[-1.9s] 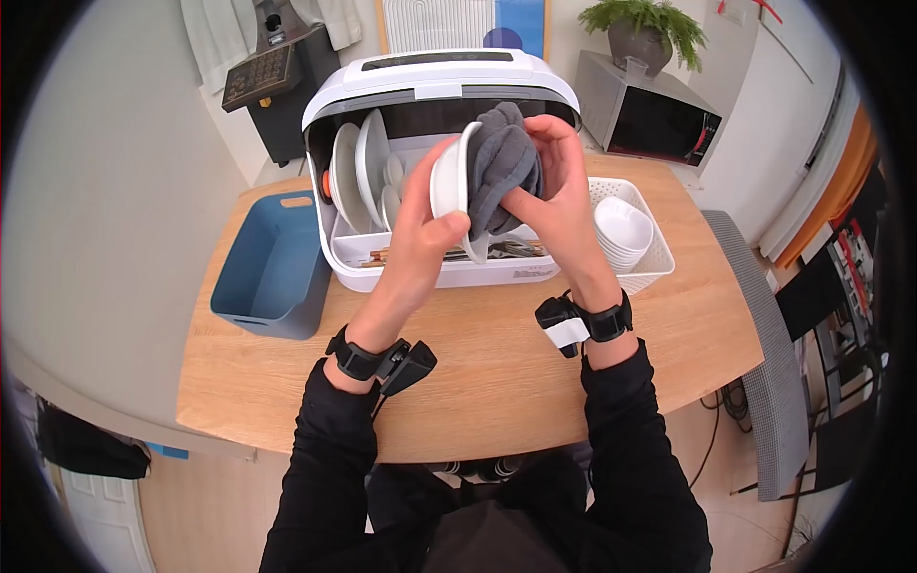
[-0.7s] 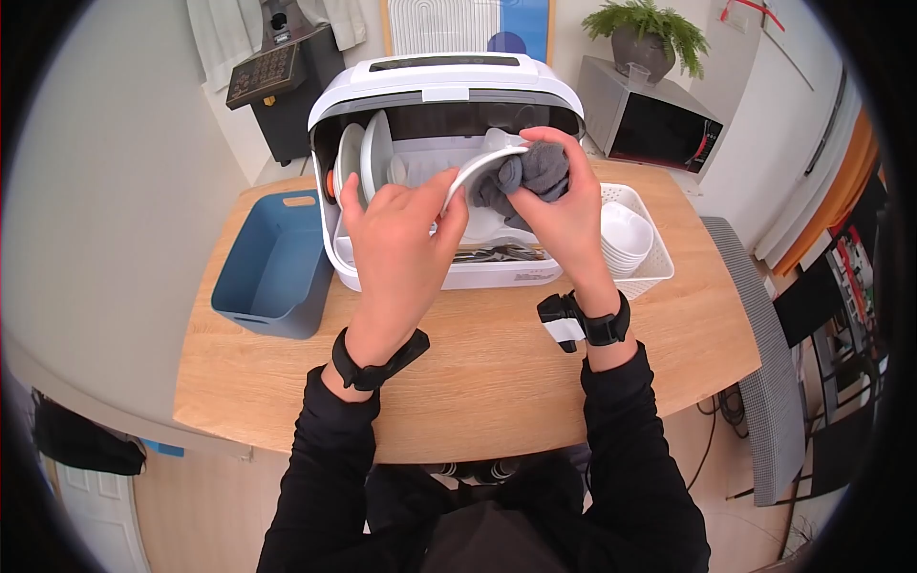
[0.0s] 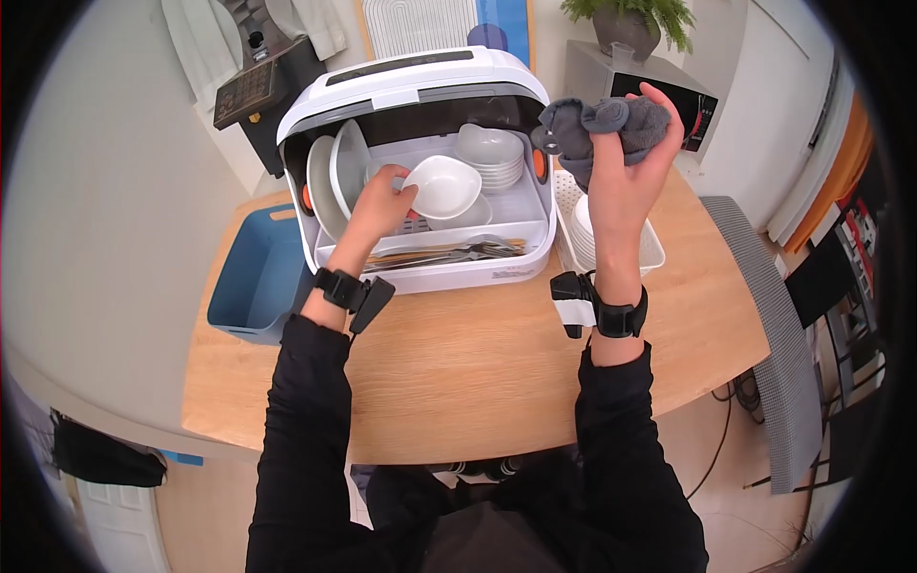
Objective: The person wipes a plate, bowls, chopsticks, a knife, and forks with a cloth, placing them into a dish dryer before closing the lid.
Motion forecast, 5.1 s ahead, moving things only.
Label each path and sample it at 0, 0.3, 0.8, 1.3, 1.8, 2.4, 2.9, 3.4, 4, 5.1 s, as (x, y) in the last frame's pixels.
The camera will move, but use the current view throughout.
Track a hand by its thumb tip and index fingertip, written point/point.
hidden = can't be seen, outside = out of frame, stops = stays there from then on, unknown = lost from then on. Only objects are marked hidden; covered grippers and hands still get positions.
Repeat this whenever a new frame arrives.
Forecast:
gray cloth: (599, 132) (597, 129) (588, 127) (584, 130) (583, 129) (578, 130) (574, 130) (608, 123) (658, 171) (550, 160)
small white bowl: (443, 188) (450, 198) (457, 206) (455, 206) (458, 208) (458, 207) (460, 206) (461, 208) (461, 208) hidden
small white bowl: (586, 218) (586, 218) (586, 218) (586, 218) (586, 218) (586, 218) (586, 218) (586, 218) (620, 221) (430, 221)
left hand: (414, 190)/(407, 176) (427, 189)/(426, 176) (433, 198)/(436, 185) (430, 198)/(430, 189) (434, 202)/(434, 193) (430, 205)/(426, 203) (433, 210)/(427, 205) (445, 189)/(442, 184) (592, 212)/(569, 202) (416, 183)/(425, 162)
right hand: (594, 114)/(642, 88) (587, 112)/(635, 83) (575, 113)/(623, 82) (572, 117)/(616, 83) (569, 114)/(616, 80) (566, 118)/(611, 81) (564, 118)/(606, 81) (597, 120)/(644, 80) (666, 180)/(657, 142) (554, 191)/(548, 110)

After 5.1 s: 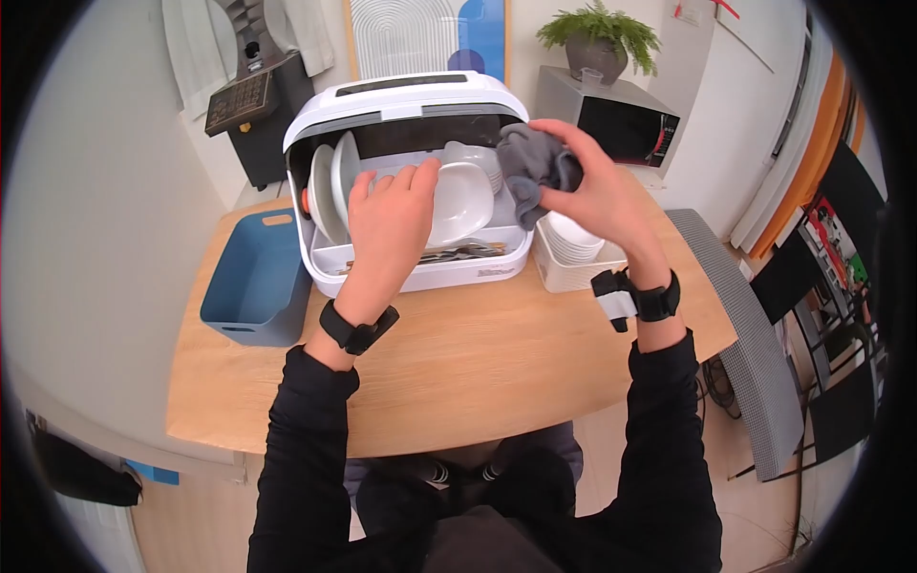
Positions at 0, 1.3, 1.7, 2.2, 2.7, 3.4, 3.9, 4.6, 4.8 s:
gray cloth: (536, 166) (450, 194) (468, 182) (457, 197) (482, 178) (455, 200) (434, 211) (450, 203) (453, 204)
small white bowl: (456, 202) (391, 186) (388, 171) (392, 190) (399, 168) (392, 185) (391, 197) (390, 191) (386, 188)
left hand: (422, 184)/(432, 166) (394, 226)/(397, 196) (394, 203)/(387, 177) (388, 231)/(389, 204) (409, 211)/(398, 195) (399, 217)/(395, 205) (393, 235)/(392, 206) (395, 228)/(393, 201) (395, 225)/(391, 198)
right hand: (539, 191)/(535, 127) (449, 202)/(437, 170) (454, 193)/(458, 157) (450, 206)/(440, 171) (456, 184)/(474, 148) (443, 207)/(437, 177) (447, 211)/(428, 185) (449, 208)/(439, 179) (448, 204)/(439, 175)

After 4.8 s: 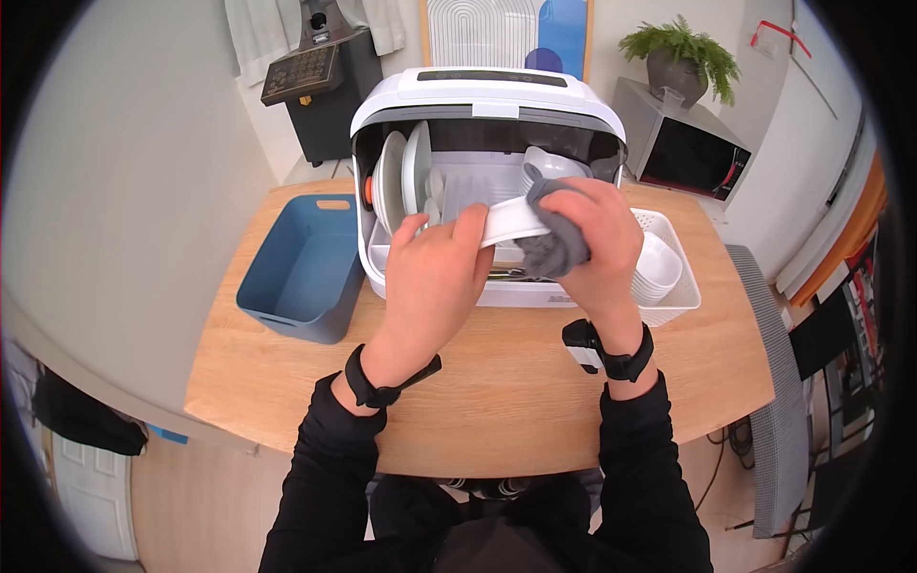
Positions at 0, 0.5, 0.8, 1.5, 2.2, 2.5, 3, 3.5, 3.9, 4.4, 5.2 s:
gray cloth: (555, 232) (575, 229) (574, 213) (560, 187) (532, 196) (576, 198) (581, 197) (556, 202) (565, 196) (550, 203) (506, 251)
small white bowl: (512, 221) (519, 238) (517, 226) (482, 172) (504, 168) (538, 220) (537, 202) (508, 197) (513, 213) (509, 231) (496, 201)
left hand: (481, 243)/(482, 212) (490, 213)/(512, 233) (475, 199)/(505, 205) (464, 187)/(469, 176) (483, 245)/(490, 215) (511, 265)/(522, 245) (492, 245)/(525, 220) (490, 246)/(499, 237) (485, 206)/(474, 180) (497, 219)/(491, 190) (472, 198)/(469, 181)
right hand: (545, 229)/(548, 199) (537, 233)/(559, 197) (548, 220)/(558, 186) (545, 192)/(577, 153) (516, 236)/(514, 175) (569, 191)/(584, 140) (598, 167)/(550, 157) (538, 204)/(550, 172) (550, 209)/(567, 162) (531, 213)/(559, 164) (499, 257)/(496, 220)

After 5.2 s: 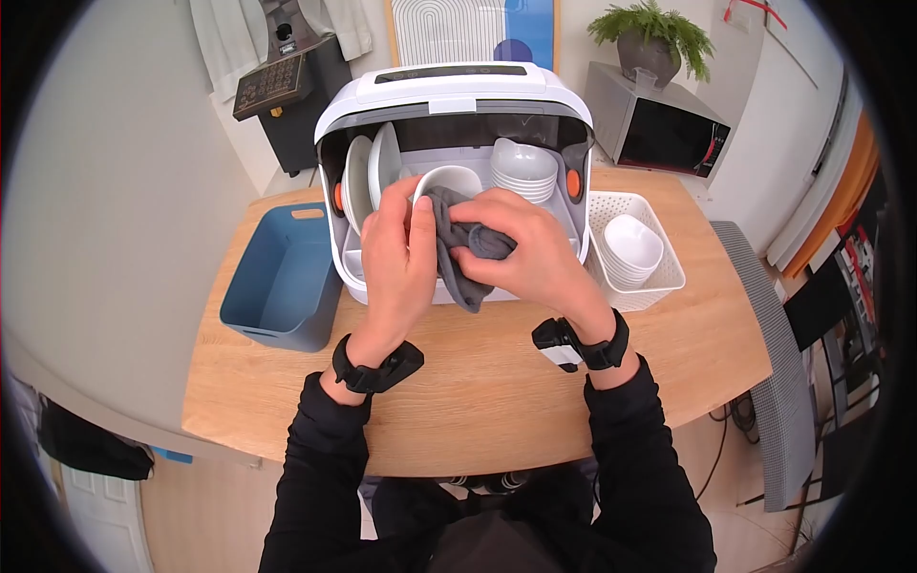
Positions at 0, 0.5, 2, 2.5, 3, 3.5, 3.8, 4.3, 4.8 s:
gray cloth: (467, 246) (535, 197) (590, 214) (641, 224) (667, 253) (664, 249) (672, 225) (542, 226) (487, 211)
small white bowl: (447, 198) (443, 214) (496, 217) (501, 219) (501, 219) (501, 219) (501, 219) hidden hidden
small white bowl: (632, 242) (632, 242) (632, 242) (632, 242) (632, 242) (630, 237) (640, 228) (513, 269) (446, 224)
left hand: (426, 197)/(424, 180) (405, 190)/(404, 186) (461, 215)/(447, 220) (469, 211)/(454, 212) (616, 221)/(607, 214) (610, 224)/(601, 211) (624, 208)/(614, 193) (490, 233)/(500, 223) (446, 221)/(448, 196)
right hand: (461, 254)/(454, 217) (543, 211)/(533, 179) (599, 222)/(591, 196) (646, 227)/(641, 198) (672, 250)/(672, 232) (669, 248)/(668, 231) (676, 227)/(679, 199) (536, 251)/(534, 177) (477, 218)/(488, 180)

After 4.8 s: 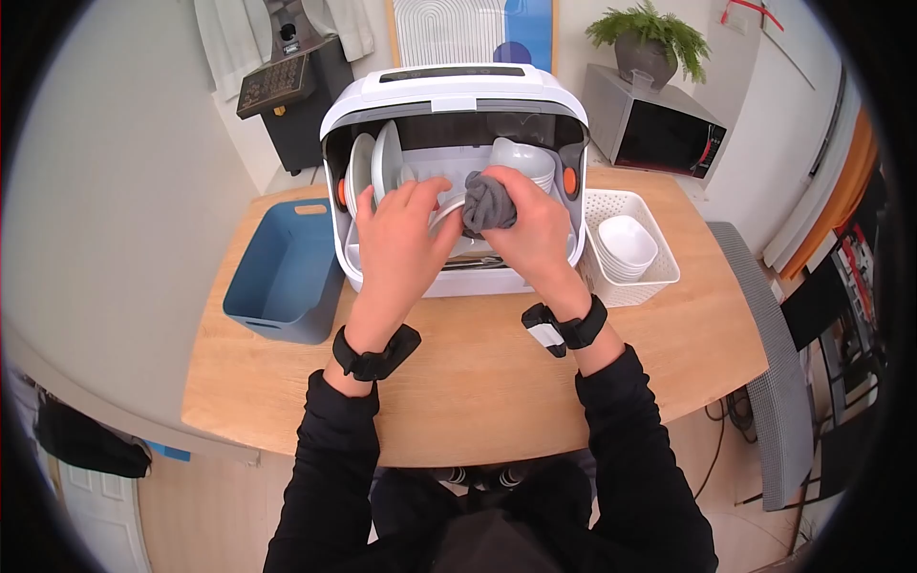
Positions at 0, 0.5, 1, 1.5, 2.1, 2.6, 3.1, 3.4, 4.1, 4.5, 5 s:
gray cloth: (487, 203) (495, 201) (515, 193) (512, 193) (504, 201) (480, 223) (491, 208) (518, 186) (493, 205) (512, 189) (509, 191)
small white bowl: (449, 213) (459, 203) (470, 191) (472, 192) (466, 200) (464, 201) (462, 203) (481, 188) (475, 192) (472, 194) (466, 203)
left hand: (447, 212)/(450, 188) (442, 229)/(440, 212) (452, 226)/(446, 196) (444, 215)/(442, 187) (452, 224)/(446, 195) (447, 237)/(449, 209) (446, 232)/(451, 199) (459, 224)/(463, 181) (450, 220)/(457, 187) (450, 228)/(455, 201) (450, 237)/(438, 230)
right hand: (478, 211)/(488, 173) (490, 212)/(492, 174) (503, 196)/(517, 165) (497, 203)/(512, 161) (490, 212)/(497, 169) (484, 223)/(471, 192) (483, 221)/(486, 175) (501, 199)/(519, 153) (477, 217)/(488, 169) (492, 203)/(515, 152) (490, 204)/(504, 158)

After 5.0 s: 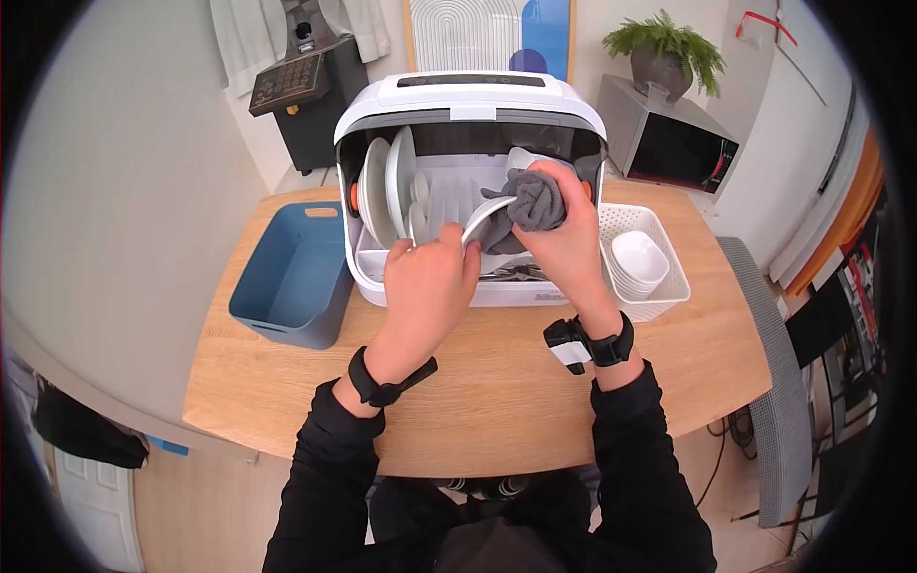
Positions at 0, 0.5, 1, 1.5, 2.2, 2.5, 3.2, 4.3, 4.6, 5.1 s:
gray cloth: (529, 205) (547, 201) (504, 246) (488, 235) (494, 221) (536, 218) (549, 228) (490, 264) (489, 231) (490, 275)
small white bowl: (486, 216) (501, 211) (463, 242) (439, 221) (467, 189) (504, 198) (496, 191) (468, 205) (461, 219) (473, 220)
left hand: (466, 248)/(454, 241) (473, 250)/(466, 235) (453, 212)/(473, 247) (410, 195)/(429, 191) (470, 226)/(472, 202) (487, 242)/(490, 216) (484, 235)/(497, 210) (445, 208)/(450, 191) (464, 220)/(463, 207) (461, 221)/(456, 209)
right hand: (509, 218)/(525, 171) (529, 210)/(546, 170) (485, 247)/(496, 219) (495, 257)/(473, 208) (485, 248)/(481, 174) (515, 199)/(518, 167) (525, 198)/(520, 194) (465, 269)/(465, 243) (486, 240)/(486, 220) (472, 281)/(471, 253)

